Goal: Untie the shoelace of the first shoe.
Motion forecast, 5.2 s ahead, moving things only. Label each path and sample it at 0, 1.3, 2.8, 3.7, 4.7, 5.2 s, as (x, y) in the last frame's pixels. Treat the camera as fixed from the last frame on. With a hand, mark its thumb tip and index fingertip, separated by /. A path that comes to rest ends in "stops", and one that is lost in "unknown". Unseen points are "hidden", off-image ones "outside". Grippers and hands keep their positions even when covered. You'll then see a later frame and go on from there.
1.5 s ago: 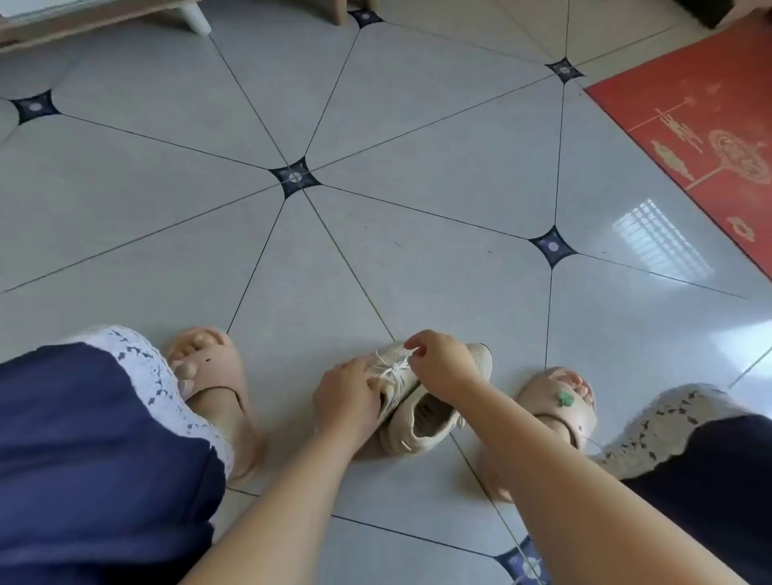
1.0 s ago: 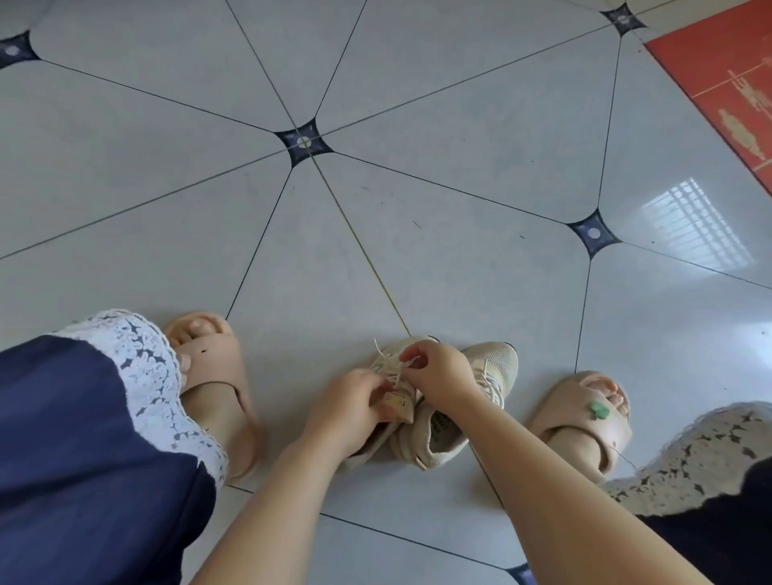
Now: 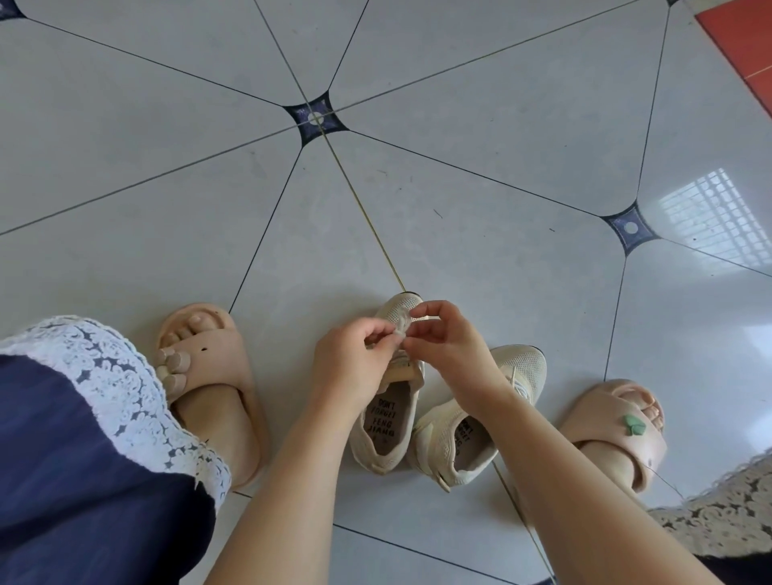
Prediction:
white shoelace: (402, 332) (398, 351) (393, 345) (391, 353) stops
left hand: (399, 328)/(397, 325) (391, 348)/(404, 354) (397, 342)/(399, 349) (395, 343)/(398, 352) (396, 348)/(395, 352) (389, 342)/(392, 354)
right hand: (401, 342)/(407, 316) (400, 346)/(410, 348) (408, 350)/(407, 350) (403, 352)/(398, 346) (408, 346)/(411, 346) (411, 333)/(405, 341)

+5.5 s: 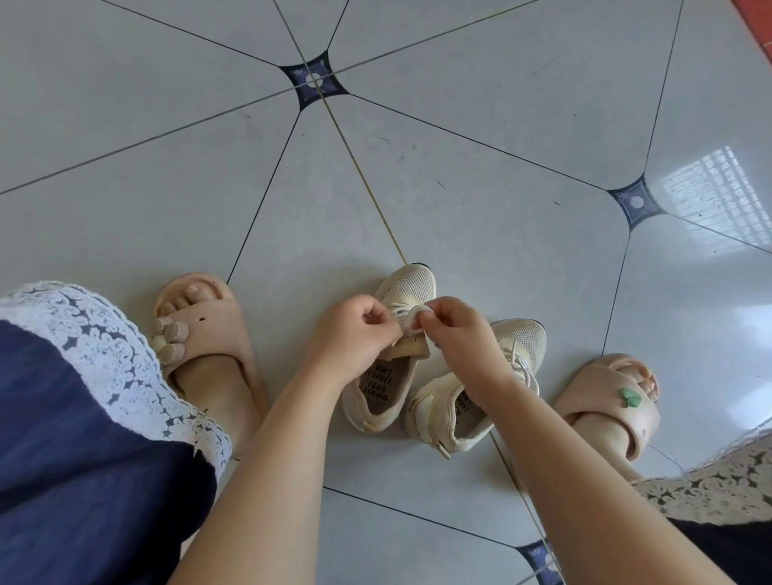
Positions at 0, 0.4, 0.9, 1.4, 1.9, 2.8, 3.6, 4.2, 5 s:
cream knit sneaker: (391, 346) (391, 343) (391, 343) (392, 343) (387, 350) (390, 365) (393, 362) (368, 324) (373, 320)
white shoelace: (407, 315) (426, 309) (408, 308) (396, 338) (396, 338) (396, 338) (410, 369) (364, 309) (380, 302)
left hand: (396, 322)/(395, 326) (384, 319)/(393, 325) (384, 308)/(395, 295) (398, 359)/(375, 313) (362, 336)/(364, 333) (357, 362)/(370, 360) (398, 375)/(397, 370) (382, 325)/(376, 324) (379, 339)/(376, 328)
right hand: (418, 310)/(414, 320) (439, 295)/(437, 301) (403, 323)/(409, 297) (422, 305)/(446, 295) (398, 367)/(388, 360) (376, 425)/(347, 388) (415, 373)/(409, 351) (390, 320)/(390, 327) (390, 334)/(392, 330)

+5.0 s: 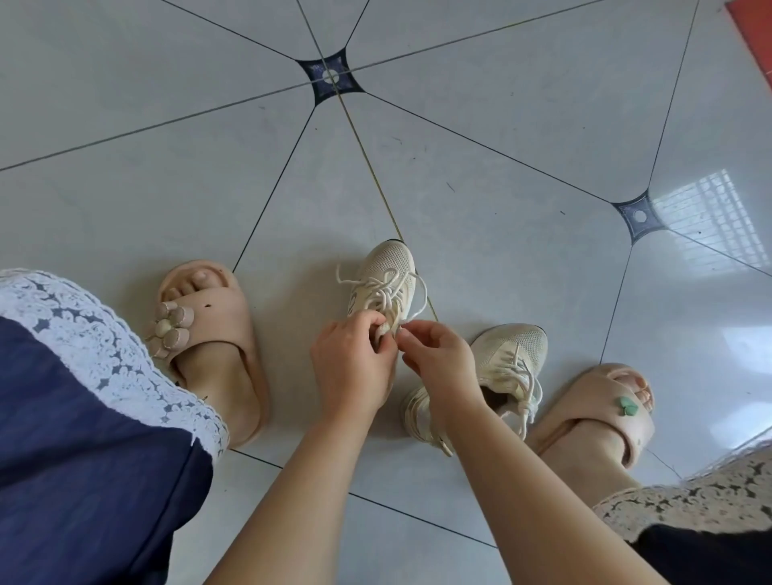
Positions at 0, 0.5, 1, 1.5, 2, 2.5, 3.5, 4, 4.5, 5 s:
cream knit sneaker: (380, 316) (383, 319) (385, 318) (377, 312) (377, 314) (383, 317) (392, 322) (396, 330) stops
white shoelace: (392, 297) (392, 293) (432, 296) (406, 301) (388, 295) (393, 277) (400, 284) (394, 311) (435, 289) (408, 296)
left hand: (385, 335)/(382, 324) (392, 330)/(389, 320) (388, 334)/(389, 321) (381, 335)/(379, 324) (391, 332)/(384, 324) (396, 324)/(390, 329) (366, 317)/(369, 307) (378, 322)/(374, 309) stops
right hand: (396, 331)/(398, 328) (402, 318)/(404, 325) (510, 259)/(509, 251) (451, 315)/(438, 313) (411, 316)/(406, 317) (483, 258)/(506, 240) (425, 266)/(413, 271) (392, 304)/(375, 304) (465, 265)/(464, 250) (422, 266)/(407, 266)

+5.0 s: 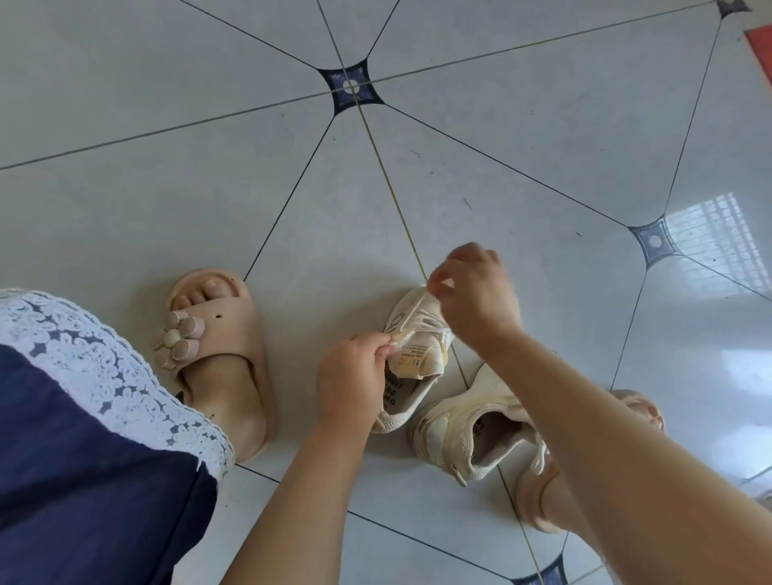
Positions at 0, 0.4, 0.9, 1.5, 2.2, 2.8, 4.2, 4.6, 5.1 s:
cream knit sneaker: (410, 355) (415, 353) (413, 351) (411, 336) (392, 324) (404, 337) (396, 337) stops
white shoelace: (425, 316) (458, 306) (431, 317) (428, 308) (402, 303) (425, 314) (434, 314) (441, 320) (441, 322)
left hand: (388, 338)/(390, 331) (392, 344)/(389, 331) (392, 343)/(387, 333) (373, 336)/(372, 330) (434, 359)/(420, 333) (398, 372)/(413, 360) (394, 359)/(398, 348) (393, 367)/(400, 355) (395, 362)/(400, 355)
right hand: (440, 286)/(424, 285) (477, 249)/(475, 231) (433, 345)/(433, 349) (454, 326)/(463, 308) (424, 317)/(421, 319) (476, 300)/(468, 306) (470, 296)/(469, 299) (476, 287)/(490, 286) (464, 312)/(468, 303)

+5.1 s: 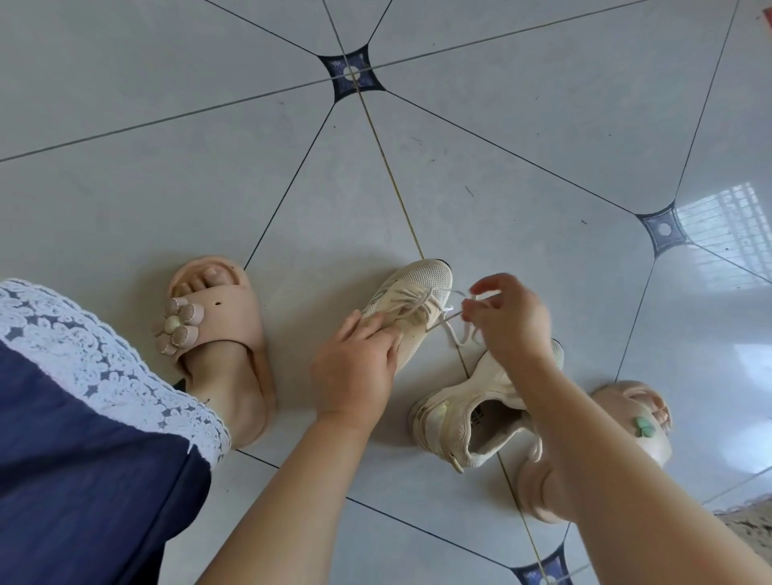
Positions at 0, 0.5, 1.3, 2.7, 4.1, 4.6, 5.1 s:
white shoelace: (439, 310) (416, 303) (413, 304) (422, 295) (425, 294) (430, 287) (424, 292)
left hand: (393, 350)/(397, 343) (393, 338)/(392, 339) (395, 345)/(395, 339) (395, 335)/(397, 333) (389, 349)/(392, 331) (387, 344)/(391, 336) (389, 346)/(392, 327)
right hand: (463, 300)/(467, 291) (412, 287)/(401, 280) (417, 282)/(406, 259) (424, 265)/(413, 242) (415, 312)/(419, 322) (442, 271)/(446, 270) (422, 310)/(424, 313)

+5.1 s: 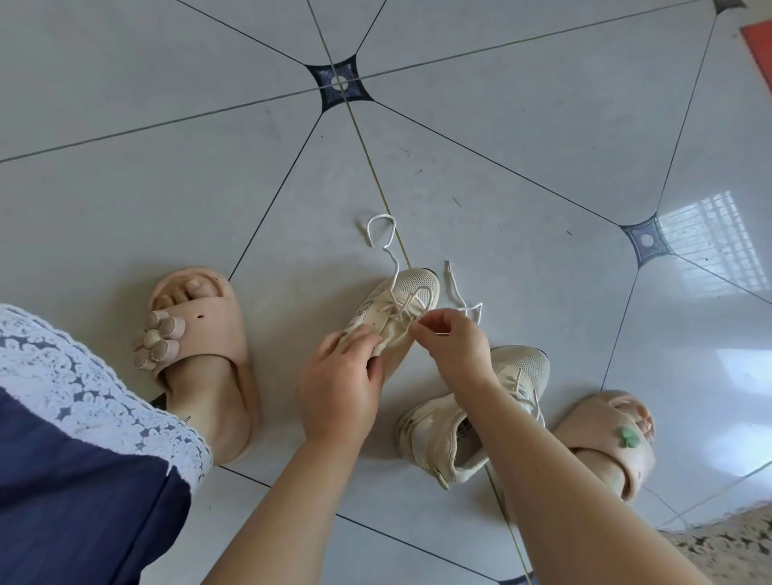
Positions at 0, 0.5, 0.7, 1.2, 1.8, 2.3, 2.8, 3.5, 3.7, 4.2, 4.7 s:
white shoelace: (411, 304) (438, 302) (424, 306) (450, 300) (435, 308) (424, 309) (417, 301) (412, 297) (395, 301) (411, 290) (388, 305)
right hand: (409, 322)/(412, 325) (477, 272)/(471, 275) (428, 320)/(433, 336) (541, 252)/(547, 256) (505, 281)/(499, 280) (442, 304)/(441, 316) (414, 285)/(417, 269) (426, 281)/(419, 263) (392, 293)/(364, 283) (430, 253)/(417, 257) (379, 297)/(372, 298)

